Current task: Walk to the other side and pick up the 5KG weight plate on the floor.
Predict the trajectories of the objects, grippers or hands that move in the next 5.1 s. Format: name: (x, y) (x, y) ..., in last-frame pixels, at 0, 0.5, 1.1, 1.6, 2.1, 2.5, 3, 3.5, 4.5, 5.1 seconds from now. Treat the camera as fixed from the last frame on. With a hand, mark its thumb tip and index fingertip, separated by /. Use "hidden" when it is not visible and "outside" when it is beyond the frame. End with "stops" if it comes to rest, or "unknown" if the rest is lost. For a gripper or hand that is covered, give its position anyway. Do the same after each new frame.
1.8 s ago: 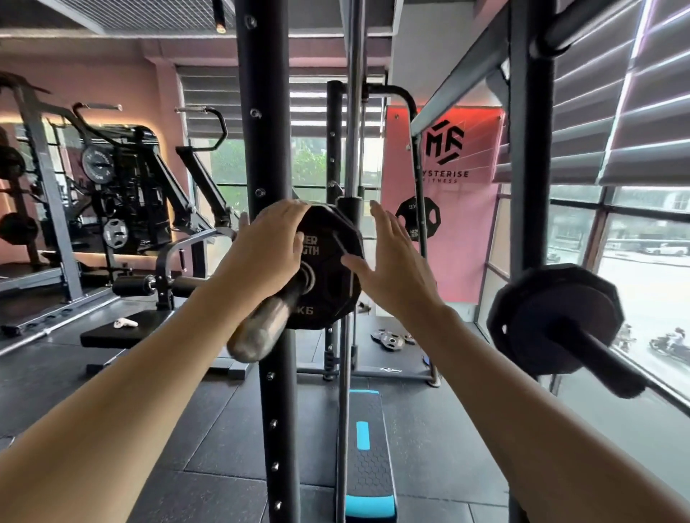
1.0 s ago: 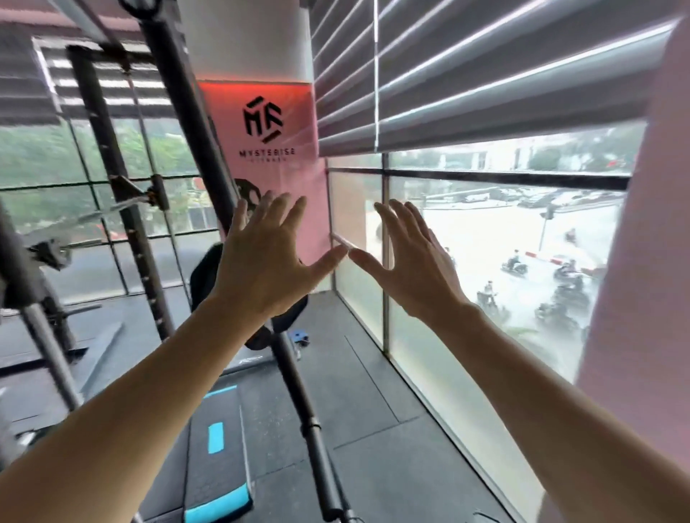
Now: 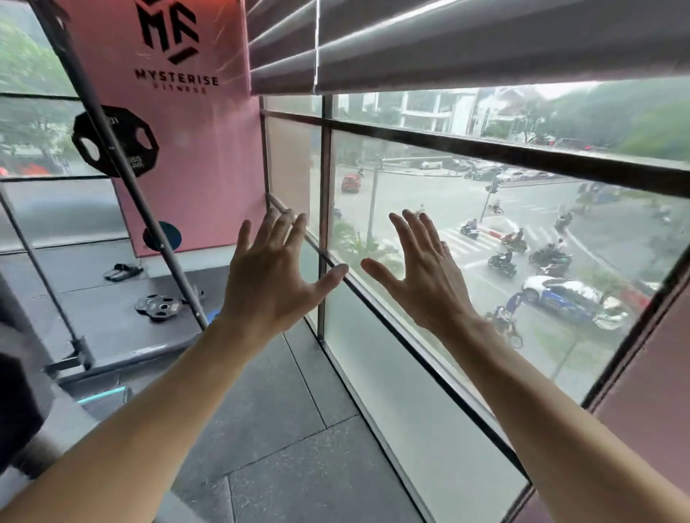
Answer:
left hand: (345, 265)/(299, 214) (301, 210)/(265, 181) (301, 184)/(271, 166) (277, 186)/(252, 172) (248, 180)/(230, 172) (252, 177)/(237, 170) (255, 164)/(241, 158) (244, 163)/(231, 159) (200, 161)/(186, 159) (171, 163)/(154, 164)
right hand: (366, 259)/(395, 211) (312, 204)/(328, 174) (308, 180)/(315, 160) (287, 184)/(292, 168) (255, 179)/(262, 170) (258, 176)/(264, 170) (257, 163)/(261, 158) (247, 163)/(251, 157) (205, 158)/(205, 155) (174, 161)/(167, 159)

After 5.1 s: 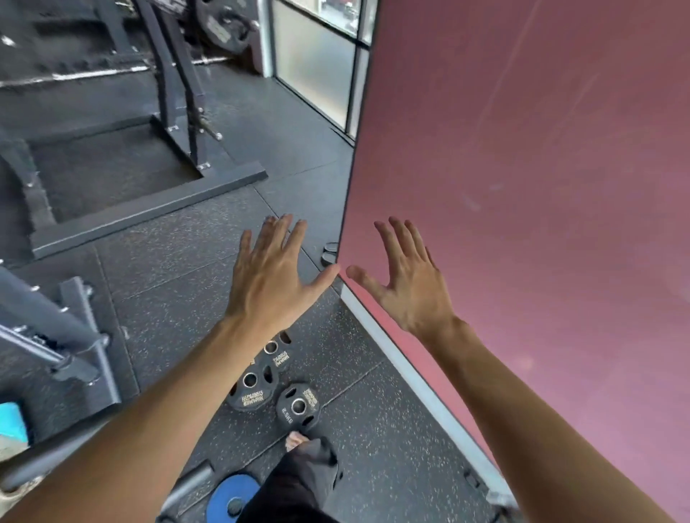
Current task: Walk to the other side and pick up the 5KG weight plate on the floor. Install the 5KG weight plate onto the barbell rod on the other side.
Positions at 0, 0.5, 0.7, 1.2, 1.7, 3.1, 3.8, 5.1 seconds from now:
black 5KG weight plate: (251, 382) (251, 382) (251, 382) (251, 382) (251, 382) (252, 380) (250, 375) (170, 130)
left hand: (332, 258)/(293, 213) (204, 178)/(162, 176) (138, 173)/(87, 179) (100, 195)/(56, 232) (150, 264)/(144, 318) (253, 377)/(273, 385) (252, 370)/(277, 386) (177, 144)/(204, 126)
right hand: (349, 259)/(378, 214) (232, 167)/(240, 136) (157, 159)/(155, 130) (82, 173)/(36, 168) (135, 259)/(80, 290) (249, 378)/(234, 404) (246, 374)/(227, 400) (160, 143)/(74, 115)

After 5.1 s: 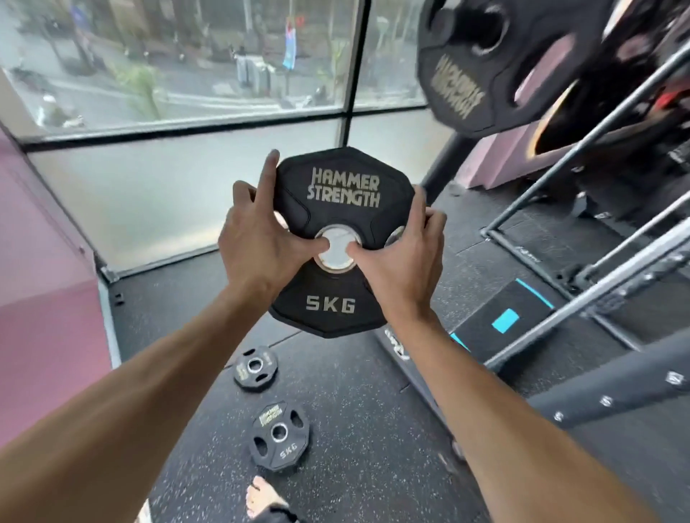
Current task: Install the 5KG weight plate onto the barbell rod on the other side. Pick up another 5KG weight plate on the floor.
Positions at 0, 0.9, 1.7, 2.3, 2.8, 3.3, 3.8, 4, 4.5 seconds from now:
black 5KG weight plate: (339, 245) hidden outside outside outside outside hidden hidden hidden

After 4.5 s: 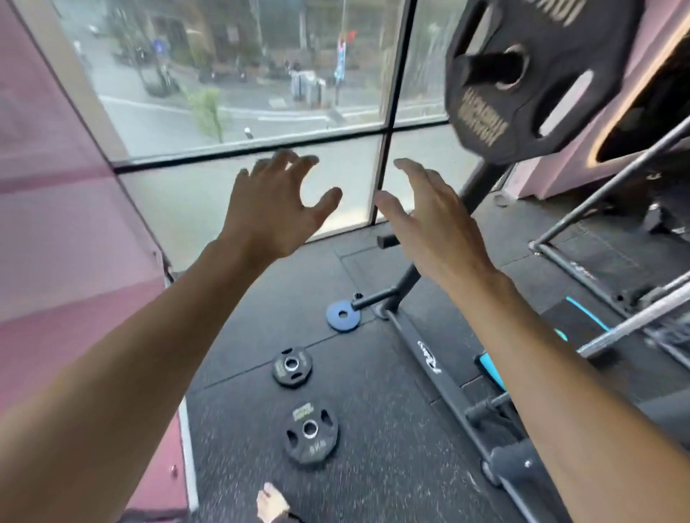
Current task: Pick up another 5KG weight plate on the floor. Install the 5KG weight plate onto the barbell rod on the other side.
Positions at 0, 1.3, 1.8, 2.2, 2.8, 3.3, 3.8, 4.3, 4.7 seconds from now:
black 5KG weight plate: (310, 431) (310, 431) (309, 430) (309, 428) (306, 370) (305, 265) (306, 149) outside hidden
left hand: (331, 192)/(310, 163) (299, 426)/(279, 416) (308, 434)/(278, 425) (306, 431)/(282, 426) (304, 368)/(279, 353) (300, 262)/(272, 234) (315, 136)/(272, 60) outside unknown
right hand: (377, 189)/(391, 160) (308, 412)/(320, 391) (313, 430)/(326, 402) (313, 428)/(325, 405) (311, 367)/(333, 343) (313, 265)/(350, 240) (330, 148)/(418, 71) unknown

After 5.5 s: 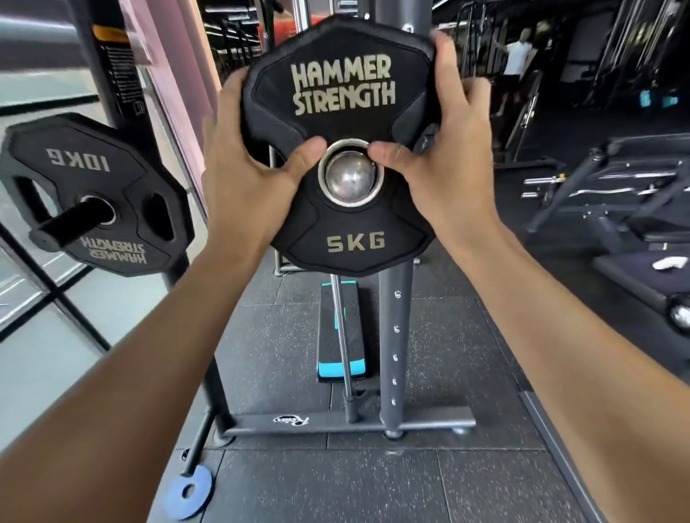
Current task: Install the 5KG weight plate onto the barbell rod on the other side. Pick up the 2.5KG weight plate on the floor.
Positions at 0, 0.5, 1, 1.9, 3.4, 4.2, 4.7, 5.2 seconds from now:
black 5KG weight plate: (349, 157) (349, 148) (349, 133) (349, 125) hidden hidden hidden hidden
left hand: (321, 141)/(254, 76) (317, 156)/(263, 57) (332, 155)/(286, 56) (316, 192)/(279, 119) outside outside outside outside
right hand: (370, 147)/(442, 35) (383, 156)/(436, 49) (360, 184)/(414, 64) (352, 176)/(394, 120) outside outside outside outside

